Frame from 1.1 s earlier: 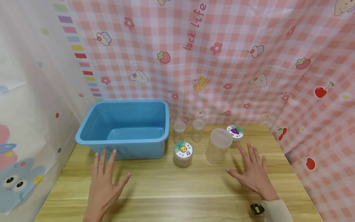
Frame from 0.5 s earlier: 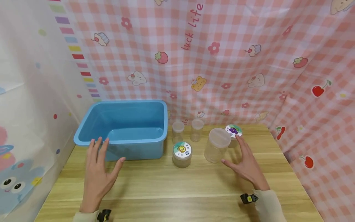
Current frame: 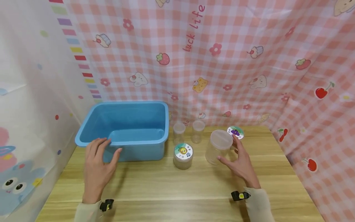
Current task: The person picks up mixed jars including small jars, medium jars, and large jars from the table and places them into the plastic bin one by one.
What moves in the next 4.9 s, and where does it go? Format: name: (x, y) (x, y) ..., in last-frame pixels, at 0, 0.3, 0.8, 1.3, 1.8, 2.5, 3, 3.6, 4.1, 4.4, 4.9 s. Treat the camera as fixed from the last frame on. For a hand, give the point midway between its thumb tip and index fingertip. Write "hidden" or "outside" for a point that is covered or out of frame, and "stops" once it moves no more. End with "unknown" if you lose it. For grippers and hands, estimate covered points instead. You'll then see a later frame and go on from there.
large clear plastic jar: (219, 147) (219, 147) (218, 147) (219, 148) (218, 149) (218, 147) (214, 142) (208, 135) (202, 129) (195, 124) (185, 119)
right hand: (222, 144) (219, 144) (219, 144) (220, 145) (219, 146) (219, 144) (215, 140) (209, 134) (202, 129) (196, 124) (185, 119)

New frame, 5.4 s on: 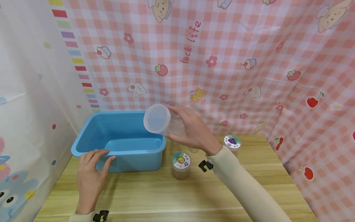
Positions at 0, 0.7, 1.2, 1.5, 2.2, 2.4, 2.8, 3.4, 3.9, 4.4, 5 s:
large clear plastic jar: (165, 121) (140, 126) (134, 132) (134, 137) (128, 141) stops
right hand: (166, 121) (143, 125) (137, 130) (137, 134) (146, 134) (149, 133) (158, 131) (169, 133) (181, 134) (188, 138) (189, 147)

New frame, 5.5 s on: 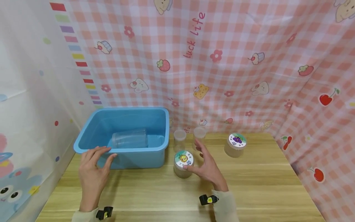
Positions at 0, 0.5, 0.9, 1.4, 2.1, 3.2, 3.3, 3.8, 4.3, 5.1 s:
medium jar with pineapple lid: (184, 164) (183, 165) (183, 165) (182, 165) (181, 162) (175, 158) (174, 157) (176, 151) (170, 141) (149, 128)
right hand: (189, 150) (184, 158) (183, 159) (182, 159) (183, 155) (177, 152) (176, 151) (177, 145) (169, 137) (148, 127)

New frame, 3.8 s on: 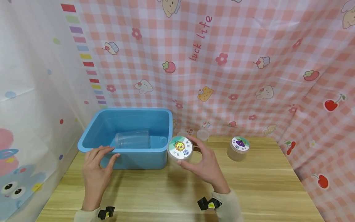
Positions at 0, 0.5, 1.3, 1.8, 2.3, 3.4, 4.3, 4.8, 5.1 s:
medium jar with pineapple lid: (180, 152) (174, 142) (154, 129) (152, 130) (123, 145) stops
right hand: (181, 147) (173, 138) (153, 128) (151, 129) (151, 128) (170, 123) (182, 128) (181, 131) (180, 132)

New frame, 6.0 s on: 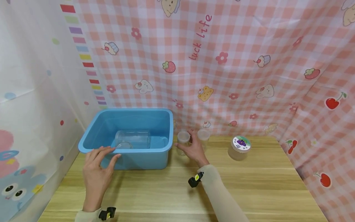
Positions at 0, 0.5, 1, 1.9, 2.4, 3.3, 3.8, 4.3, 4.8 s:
small clear plastic jar: (183, 142) (183, 143) (184, 142) (185, 130) (183, 118) (162, 119) (154, 131) (159, 143) (159, 143)
right hand: (180, 136) (181, 137) (182, 134) (182, 123) (179, 114) (155, 120) (150, 132) (152, 132) (159, 126)

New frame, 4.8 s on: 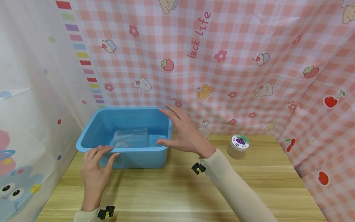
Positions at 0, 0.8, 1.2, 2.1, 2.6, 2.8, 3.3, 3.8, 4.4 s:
small clear plastic jar: (204, 132) (204, 132) (204, 132) (204, 132) (204, 132) (204, 132) (203, 139) (199, 141) (192, 139)
right hand: (158, 125) (177, 121) (186, 121) (200, 129) (201, 131) (201, 133) (199, 133) (196, 134) (190, 131)

